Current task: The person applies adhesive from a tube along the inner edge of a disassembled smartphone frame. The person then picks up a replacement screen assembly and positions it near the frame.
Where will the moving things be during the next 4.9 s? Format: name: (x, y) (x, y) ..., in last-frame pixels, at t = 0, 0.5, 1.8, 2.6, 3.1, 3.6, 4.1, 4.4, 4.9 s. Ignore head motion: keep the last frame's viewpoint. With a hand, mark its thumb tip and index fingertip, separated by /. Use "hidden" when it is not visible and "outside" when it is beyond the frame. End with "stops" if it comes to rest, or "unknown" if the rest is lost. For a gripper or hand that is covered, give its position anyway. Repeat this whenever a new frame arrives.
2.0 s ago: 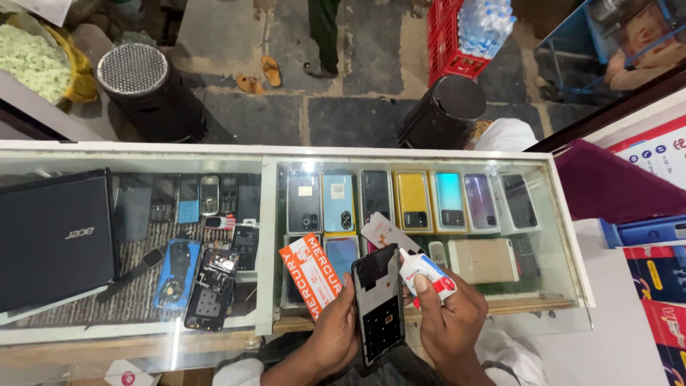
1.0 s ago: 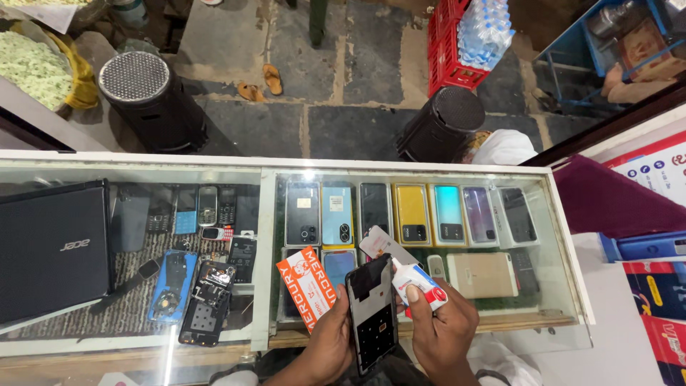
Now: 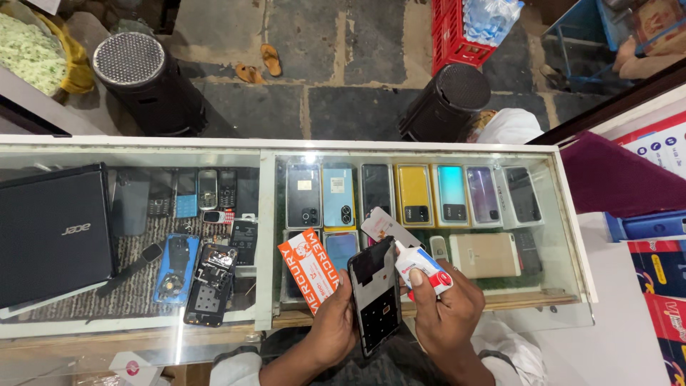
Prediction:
black and grey smartphone frame: (375, 295) (382, 295) (383, 285) (385, 282) (383, 281) stops
white, red and blue adhesive tube: (422, 271) (422, 272) (418, 259) stops
left hand: (341, 271)/(384, 264) (362, 298)/(362, 262) (344, 269)/(384, 261) (347, 262)/(385, 254) (345, 264)/(385, 252) (346, 263)/(387, 253) (342, 257)/(384, 245) (342, 254)/(382, 241) (341, 255)/(382, 238)
right hand: (415, 269)/(409, 269) (416, 269)/(418, 258) (412, 255)/(412, 261) (413, 253)/(412, 250) (414, 254)/(412, 255) (414, 258)/(414, 265) (414, 254)/(414, 253) (413, 254)/(414, 246) (411, 256)/(412, 257)

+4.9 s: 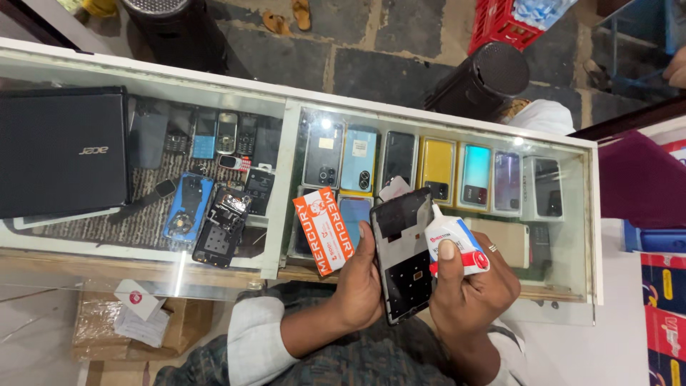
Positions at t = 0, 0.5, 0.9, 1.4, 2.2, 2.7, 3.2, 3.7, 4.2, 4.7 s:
white, red and blue adhesive tube: (454, 243) (459, 246) (464, 248) (467, 245) (470, 255) (466, 256) stops
left hand: (364, 224)/(410, 213) (368, 227)/(414, 215) (366, 222)/(412, 210) (371, 222)/(416, 210) (367, 219)/(430, 208) (368, 221)/(423, 209) (365, 216)/(428, 205) (366, 220)/(418, 211) (367, 221)/(413, 212) (365, 217)/(428, 211)
right hand: (448, 236)/(447, 237) (451, 240)/(450, 235) (459, 243)/(458, 233) (463, 240)/(463, 228) (465, 252)/(467, 241) (459, 251)/(457, 243) (456, 252)/(453, 244) stops

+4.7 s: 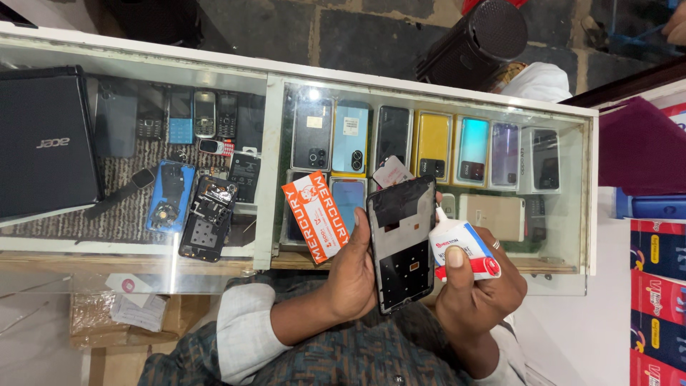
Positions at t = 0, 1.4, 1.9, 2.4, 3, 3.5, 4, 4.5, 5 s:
white, red and blue adhesive tube: (461, 248) (456, 256) (457, 258) (457, 261) (453, 263) (453, 267) (452, 271) (450, 273) (448, 278)
left hand: (355, 206)/(423, 196) (362, 218)/(415, 205) (359, 213)/(420, 196) (361, 216)/(422, 197) (359, 215)/(418, 196) (360, 214)/(417, 197) (359, 214)/(418, 197) (354, 214)/(410, 190) (349, 213)/(407, 192)
right hand: (454, 244)/(452, 236) (450, 252)/(445, 247) (449, 254)/(447, 247) (451, 255)/(448, 250) (445, 257)/(440, 252) (447, 261)/(443, 256) (446, 265)/(441, 262) (443, 267)/(438, 265) (443, 273)/(437, 271)

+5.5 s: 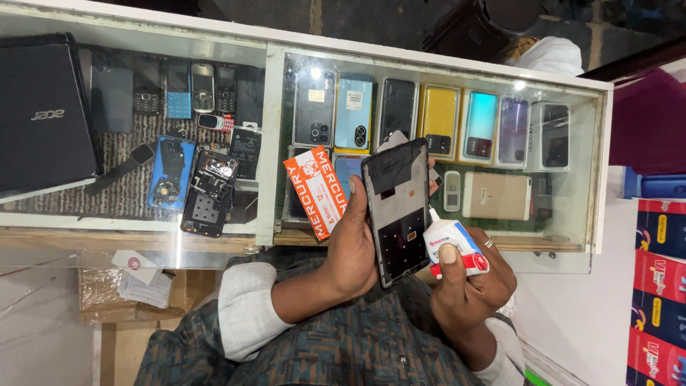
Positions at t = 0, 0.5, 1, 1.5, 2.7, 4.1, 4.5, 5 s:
black and grey smartphone frame: (397, 211) (395, 211) (394, 208) (387, 206) (381, 204) (376, 199) (374, 198) (370, 198)
white, red and blue adhesive tube: (453, 247) (451, 250) (451, 250) (447, 251) (443, 257) (441, 262) (439, 263) (439, 267)
left hand: (350, 177)/(408, 150) (348, 177)/(405, 147) (347, 175)/(405, 152) (342, 168)/(402, 146) (332, 169)/(396, 148) (329, 166)/(387, 144) (326, 166)/(385, 143) (318, 164)/(386, 143)
right hand: (447, 240)/(440, 244) (447, 243)/(439, 242) (444, 243)/(438, 248) (440, 245)/(436, 245) (434, 253)/(433, 247) (434, 258)/(431, 253) (432, 259)/(431, 252) (431, 262)/(432, 254)

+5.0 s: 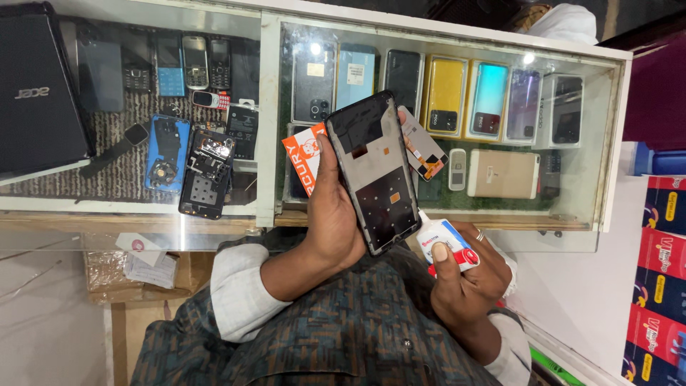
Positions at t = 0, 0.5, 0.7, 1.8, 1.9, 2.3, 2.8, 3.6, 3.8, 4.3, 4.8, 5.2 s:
black and grey smartphone frame: (373, 172) (370, 169) (369, 167) (364, 168) (364, 168) (354, 160) (363, 164) (384, 169) (385, 167) (379, 143) (400, 136) (411, 209)
white, red and blue adhesive tube: (446, 244) (445, 246) (445, 247) (443, 252) (444, 252) (523, 247) (577, 233) (548, 226) (536, 229) (459, 159) (493, 118) (523, 98)
left hand: (317, 136)/(391, 112) (313, 138)/(386, 110) (310, 133)/(389, 107) (307, 138)/(380, 109) (305, 135)/(383, 106) (292, 108)/(372, 97) (295, 114)/(381, 102) (318, 114)/(404, 100) (322, 119)/(402, 97) (311, 125)/(356, 72) (299, 138)/(397, 94) (323, 146)/(430, 178)
right hand: (437, 239)/(438, 231) (436, 241)/(436, 231) (435, 243)/(434, 232) (435, 247)/(433, 240) (437, 250)/(435, 240) (534, 262)/(509, 240) (592, 262)/(536, 251) (564, 255)/(511, 232) (544, 252)/(497, 226) (474, 166)/(442, 156) (510, 125)/(481, 120) (545, 109)/(510, 121)

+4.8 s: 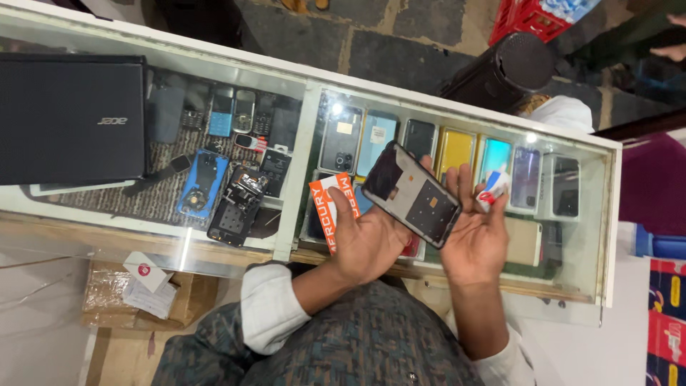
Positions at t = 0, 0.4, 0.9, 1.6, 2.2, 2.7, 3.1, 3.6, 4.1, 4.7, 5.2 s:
black and grey smartphone frame: (412, 194) (417, 259) (410, 265) (411, 271) (406, 271) stops
white, red and blue adhesive tube: (493, 188) (517, 175) (599, 197) (485, 268) (463, 257) (460, 257) (462, 258) (459, 258) (460, 261) (462, 261) (489, 275)
left hand: (327, 188)/(411, 160) (345, 196)/(436, 233) (365, 194)/(461, 219) (404, 217)/(453, 218) (412, 222)/(453, 215) (410, 223)/(452, 213) (410, 224)/(454, 212) (413, 224)/(462, 222) (411, 226)/(450, 212) (413, 224)/(464, 225) (404, 220)/(450, 217)
right hand: (507, 195)/(482, 188) (536, 186)/(505, 193) (615, 212)/(572, 216) (480, 278)/(483, 258) (451, 258)/(460, 247) (447, 257)/(458, 248) (451, 258)/(458, 255) (448, 258)/(456, 261) (450, 260)/(457, 258) (454, 260)/(458, 274) (482, 280)/(485, 260)

